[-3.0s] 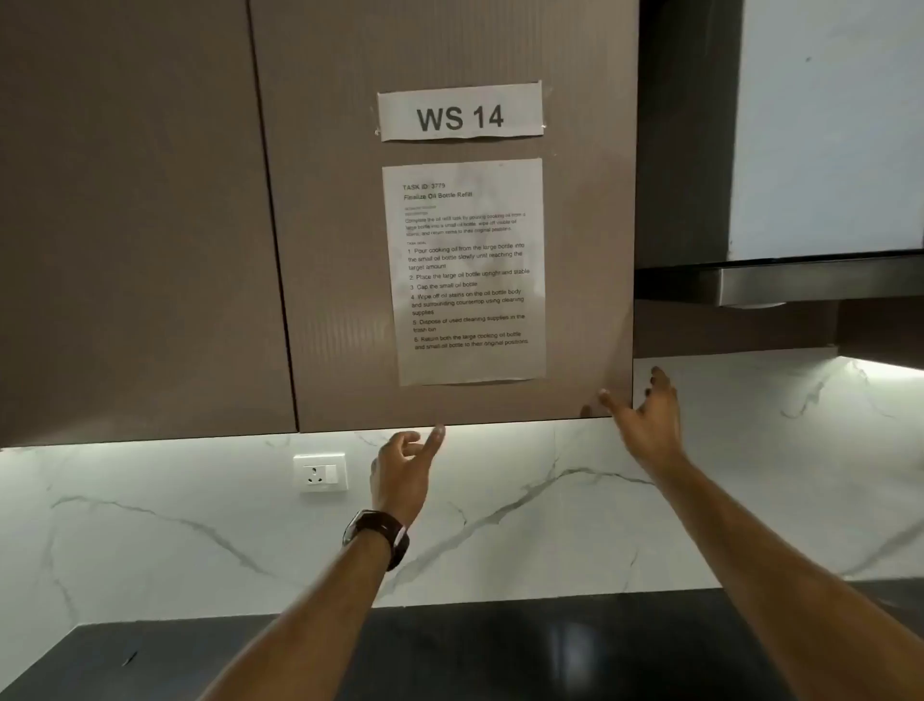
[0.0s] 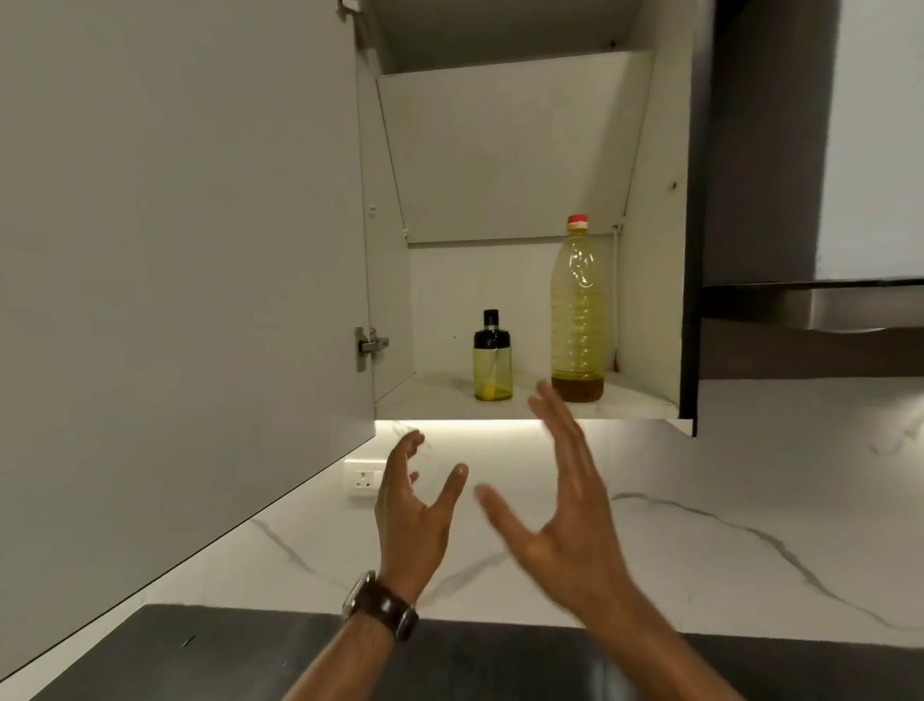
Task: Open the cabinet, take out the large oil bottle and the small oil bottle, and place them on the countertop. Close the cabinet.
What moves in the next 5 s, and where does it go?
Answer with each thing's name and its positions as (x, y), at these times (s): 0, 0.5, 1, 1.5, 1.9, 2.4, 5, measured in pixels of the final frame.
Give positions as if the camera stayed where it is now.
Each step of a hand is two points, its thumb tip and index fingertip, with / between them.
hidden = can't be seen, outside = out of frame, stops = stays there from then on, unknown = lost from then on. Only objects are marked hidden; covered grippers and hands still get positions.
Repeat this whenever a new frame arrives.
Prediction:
brown cabinet door with paper notices: (180, 275) (180, 275) (180, 275) (180, 275) (180, 275) (180, 275) (494, 214)
large clear plastic oil bottle: (577, 315) (577, 315) (595, 309) (621, 475) outside outside outside
small oil bottle with black collar: (492, 364) (492, 364) (490, 363) (507, 514) outside outside outside
red bottle cap: (577, 220) (577, 220) (599, 205) (632, 352) (618, 607) outside outside
black nozzle cap: (491, 319) (491, 319) (487, 315) (502, 455) (509, 686) outside outside
right hand: (466, 492)/(522, 394) (555, 356)/(613, 331) (560, 361)/(597, 341) (579, 562)/(606, 512) outside outside (654, 572)/(686, 449)

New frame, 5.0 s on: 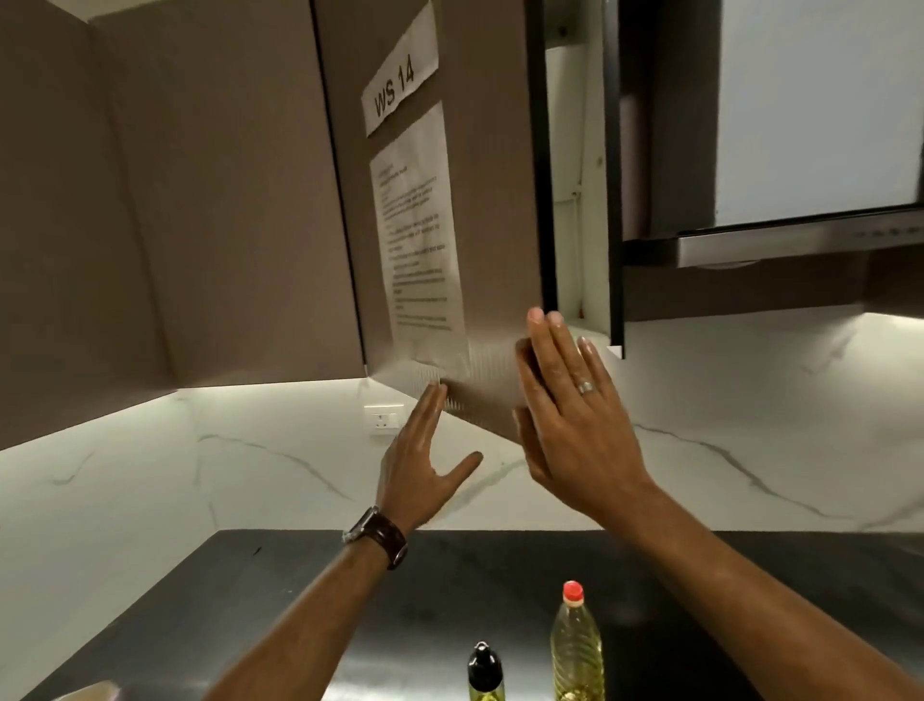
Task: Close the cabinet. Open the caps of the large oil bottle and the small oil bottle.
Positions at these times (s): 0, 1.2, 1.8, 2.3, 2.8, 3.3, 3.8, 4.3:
brown cabinet door with paper notices: (440, 202) (461, 222) (479, 355) stops
red bottle cap: (573, 590) (573, 590) (573, 590) (572, 585) (574, 592) (576, 584) (574, 586) (608, 581)
left hand: (484, 445)/(441, 381) (482, 411)/(467, 357) (499, 429)/(469, 381) (598, 640)/(572, 593) (602, 625)/(579, 599) stops
right hand: (514, 406)/(527, 338) (575, 413)/(587, 352) (569, 418)/(584, 363) (543, 569)/(598, 600) (553, 582)/(578, 581) (549, 579)/(579, 571) (548, 586)/(568, 569) (605, 595)/(602, 571)

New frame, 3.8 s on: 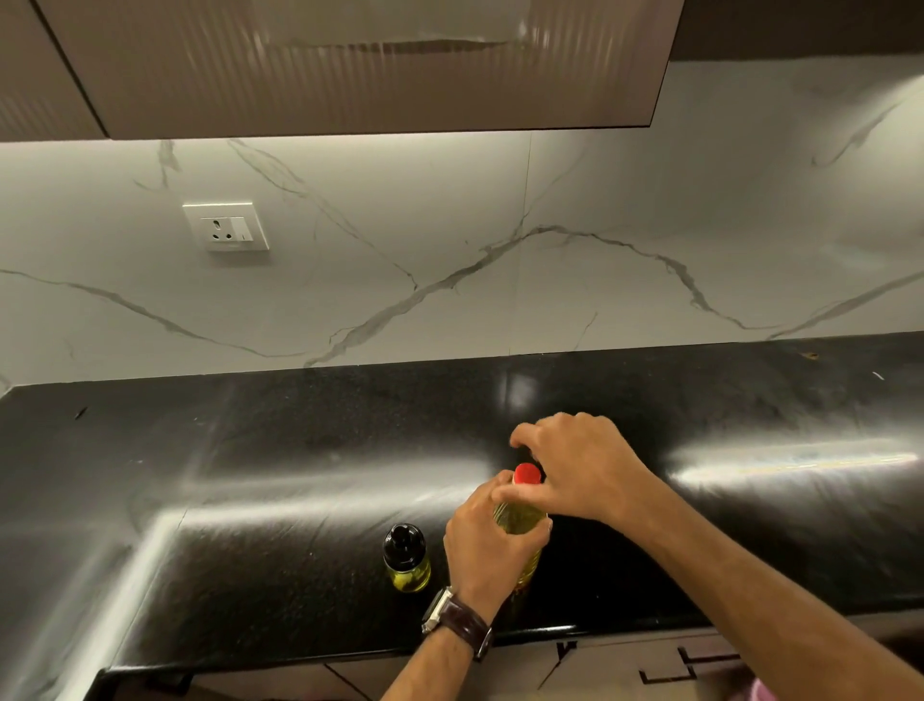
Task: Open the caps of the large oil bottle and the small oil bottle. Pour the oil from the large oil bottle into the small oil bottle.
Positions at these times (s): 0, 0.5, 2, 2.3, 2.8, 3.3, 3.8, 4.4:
red bottle cap: (527, 474) (568, 458) (650, 559) stops
black nozzle cap: (403, 538) (403, 538) (403, 538) (403, 538) (400, 539) (581, 608) (610, 560) (603, 567)
left hand: (555, 519)/(528, 481) (557, 522)/(524, 476) (437, 657)/(412, 623) (419, 589)/(381, 550) (406, 555)/(405, 529) (434, 567)/(403, 532) stops
right hand: (495, 486)/(519, 451) (566, 480)/(561, 446) (472, 664)/(496, 654) (379, 557)/(414, 536) (385, 530)/(406, 535) (564, 597)/(578, 591) (593, 557)/(610, 540) (478, 564)/(517, 513)

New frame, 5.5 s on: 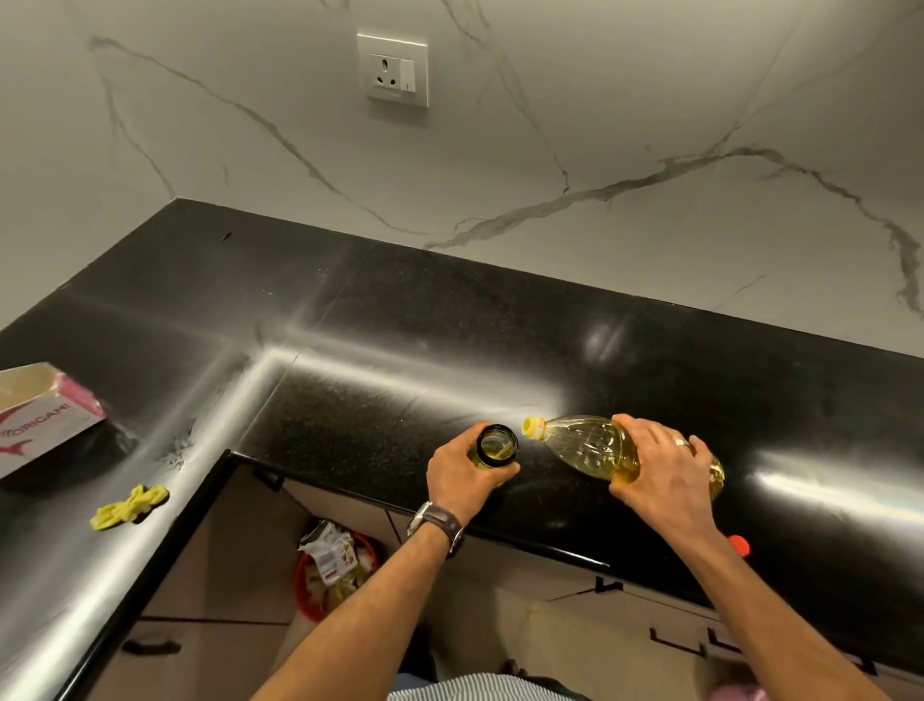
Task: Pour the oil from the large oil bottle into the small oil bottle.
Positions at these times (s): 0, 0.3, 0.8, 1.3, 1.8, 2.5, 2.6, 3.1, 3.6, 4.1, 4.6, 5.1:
right hand: (612, 493)/(619, 421) (612, 498)/(617, 426) (616, 498)/(619, 428) (624, 492)/(620, 425) (626, 488)/(621, 422) (626, 479)/(620, 418) (628, 477)/(620, 417) (630, 474)/(620, 415) stops

